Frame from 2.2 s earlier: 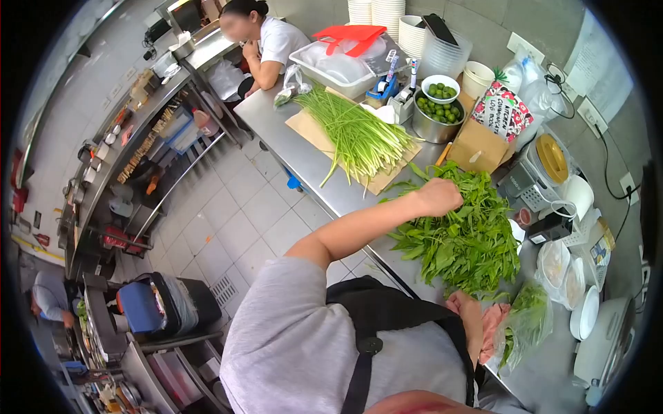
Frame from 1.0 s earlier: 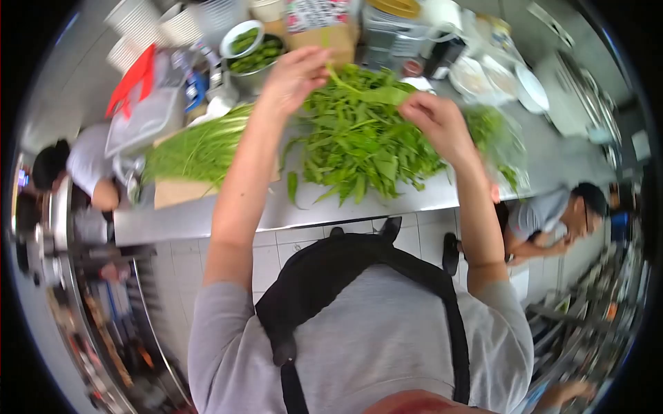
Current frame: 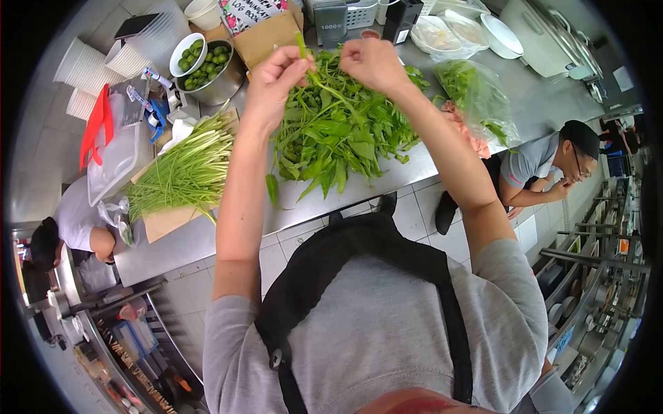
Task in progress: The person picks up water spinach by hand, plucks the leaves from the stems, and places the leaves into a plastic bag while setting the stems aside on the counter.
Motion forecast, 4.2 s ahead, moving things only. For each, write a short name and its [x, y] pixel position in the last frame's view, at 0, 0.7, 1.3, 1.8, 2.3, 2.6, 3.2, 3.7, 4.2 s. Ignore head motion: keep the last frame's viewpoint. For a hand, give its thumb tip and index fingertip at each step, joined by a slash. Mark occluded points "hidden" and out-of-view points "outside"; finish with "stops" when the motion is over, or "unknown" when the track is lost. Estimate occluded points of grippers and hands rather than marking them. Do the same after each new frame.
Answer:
bunch of water spinach stalks: [311, 75] [230, 112] [317, 38] [280, 67] [279, 86] [261, 93] [292, 55] [277, 70] [245, 89]
left hand: [305, 58]/[311, 52] [239, 111]/[242, 98] [328, 42]/[322, 39] [288, 70]/[287, 67] [285, 92]/[280, 87] [270, 92]/[275, 88] [299, 60]/[288, 62] [289, 61]/[288, 66] [240, 64]/[248, 65]
right hand: [348, 60]/[347, 57] [322, 35]/[318, 34] [329, 30]/[326, 29] [302, 62]/[304, 61] [294, 80]/[294, 76] [317, 84]/[318, 78] [311, 49]/[312, 39] [344, 41]/[340, 41] [325, 86]/[315, 86]

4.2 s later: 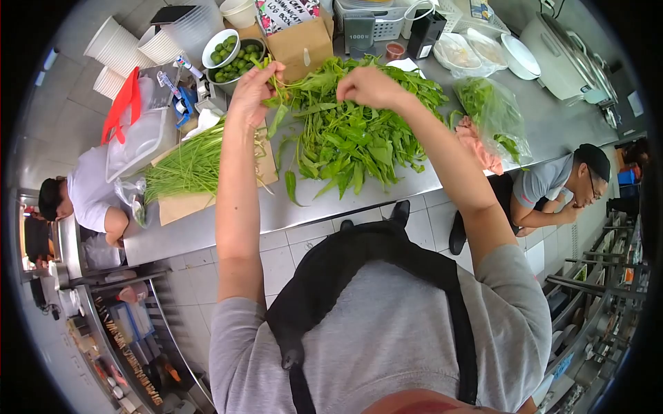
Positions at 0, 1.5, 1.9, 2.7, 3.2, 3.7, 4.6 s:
bunch of water spinach stalks: [276, 85] [322, 72] [300, 64] [290, 78] [259, 97] [304, 87] [298, 90]
left hand: [274, 61]/[281, 63] [328, 55]/[333, 56] [301, 46]/[305, 48] [284, 55]/[290, 53] [244, 72]/[255, 69] [317, 93]/[316, 86] [303, 72]/[309, 67]
right hand: [350, 91]/[341, 90] [340, 84]/[346, 78] [367, 58]/[361, 50] [357, 63]/[349, 53] [348, 101]/[342, 101] [332, 90]/[335, 83] [321, 87]/[320, 85]

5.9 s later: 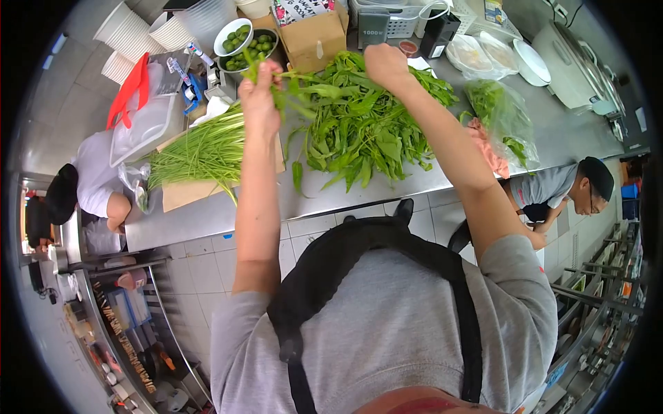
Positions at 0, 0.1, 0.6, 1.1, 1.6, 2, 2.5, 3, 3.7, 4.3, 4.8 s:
bunch of water spinach stalks: [278, 85] [261, 97] [250, 120] [308, 89] [335, 67] [304, 90] [342, 59] [310, 84] [290, 76] [278, 83] [365, 66]
left hand: [266, 61]/[275, 63] [253, 69]/[263, 71] [237, 96]/[248, 97] [320, 68]/[323, 65] [349, 53]/[346, 47] [320, 67]/[319, 66] [361, 63]/[357, 56] [326, 61]/[324, 61] [279, 45]/[284, 45] [264, 54]/[271, 52] [377, 45]/[380, 31]
right hand: [372, 61]/[373, 59] [359, 64]/[358, 64] [344, 54]/[346, 51] [392, 19]/[401, 24] [368, 26]/[372, 32] [402, 115]/[399, 111] [361, 56]/[367, 53] [374, 58]/[366, 50] [378, 77]/[381, 75] [374, 88]/[376, 86] [357, 79]/[373, 71]

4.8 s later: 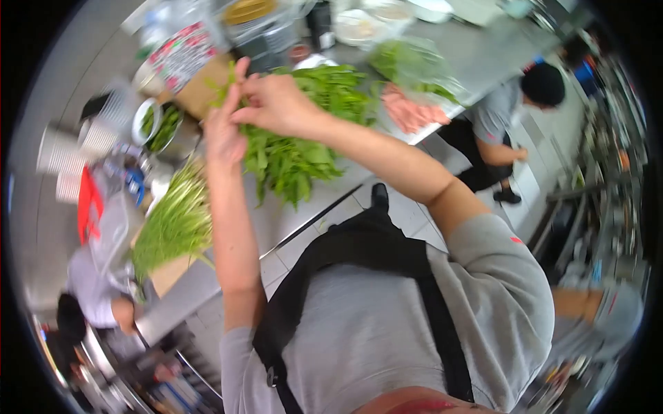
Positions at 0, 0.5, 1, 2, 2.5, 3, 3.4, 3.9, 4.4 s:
pile of water spinach: [306, 129] [306, 129] [306, 129] [306, 129] [288, 132] [280, 126] [285, 128] [288, 128] [295, 125]
bunch of water spinach stalks: [238, 101] [432, 62] [480, 93] [422, 58] hidden hidden hidden hidden hidden
left hand: [234, 79]/[238, 62] [459, 67]/[433, 35] [403, 58]/[409, 41] [392, 89]/[418, 70] [272, 129]/[269, 110] [279, 118]/[263, 99] [241, 145]/[227, 125] [252, 152]/[240, 128] [252, 141]/[240, 111]
right hand: [237, 117]/[249, 100] [419, 80]/[420, 83] [488, 87]/[484, 84] [427, 60]/[428, 47] [397, 100]/[396, 94] [300, 113]/[302, 76] [307, 151]/[288, 130] [344, 120]/[333, 111] [302, 139]/[306, 134]

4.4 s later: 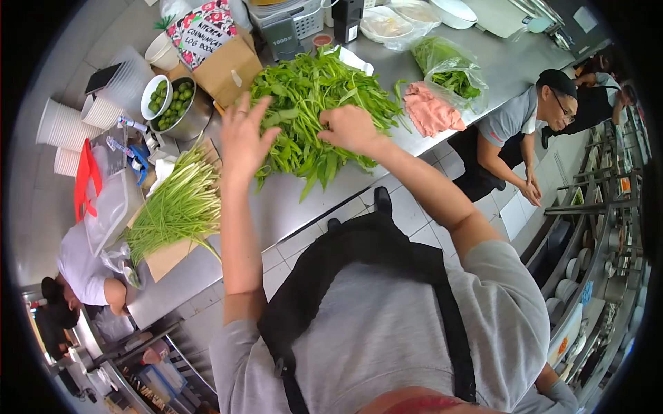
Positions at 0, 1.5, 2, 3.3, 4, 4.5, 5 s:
single water spinach stalk: hidden [349, 62] [311, 43] [325, 53] hidden hidden hidden
bunch of water spinach stalks: hidden hidden hidden hidden [335, 55] [326, 28] [309, 48]
left hand: [273, 127]/[264, 94] [286, 135]/[297, 111] [280, 34]/[275, 22] [303, 71]/[288, 38] [310, 134]/[312, 127] [324, 12]/[322, 6] [312, 43]/[305, 37]
right hand: [324, 130]/[328, 126] [353, 72]/[354, 63] [327, 46]/[321, 44] [334, 44]/[335, 47] [335, 46]/[338, 46] [334, 9]/[335, 10] [314, 39]/[315, 38]

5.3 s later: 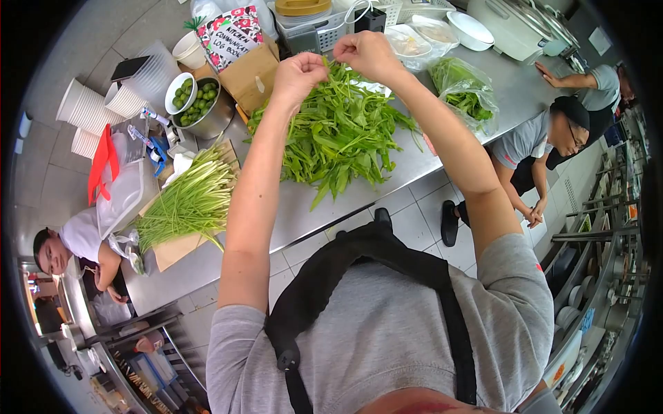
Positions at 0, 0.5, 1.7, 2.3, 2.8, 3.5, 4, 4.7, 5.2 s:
bunch of water spinach stalks: [327, 70] [285, 54] [313, 62] [236, 109] [266, 58] [257, 118] [273, 64] [266, 71] [240, 87]
left hand: [328, 65]/[327, 61] [263, 36]/[269, 33] [318, 51]/[309, 61] [240, 72]/[245, 72] [262, 50]/[264, 49] [260, 97]/[265, 97] [272, 47]/[272, 52] [262, 60]/[267, 62] [230, 70]/[237, 65]
right hand: [337, 57]/[338, 52] [361, 87]/[357, 87] [365, 46]/[365, 43] [302, 85]/[297, 87] [287, 51]/[288, 54] [308, 85]/[305, 83] [286, 60]/[291, 56] [287, 56]/[288, 58] [316, 35]/[317, 36]

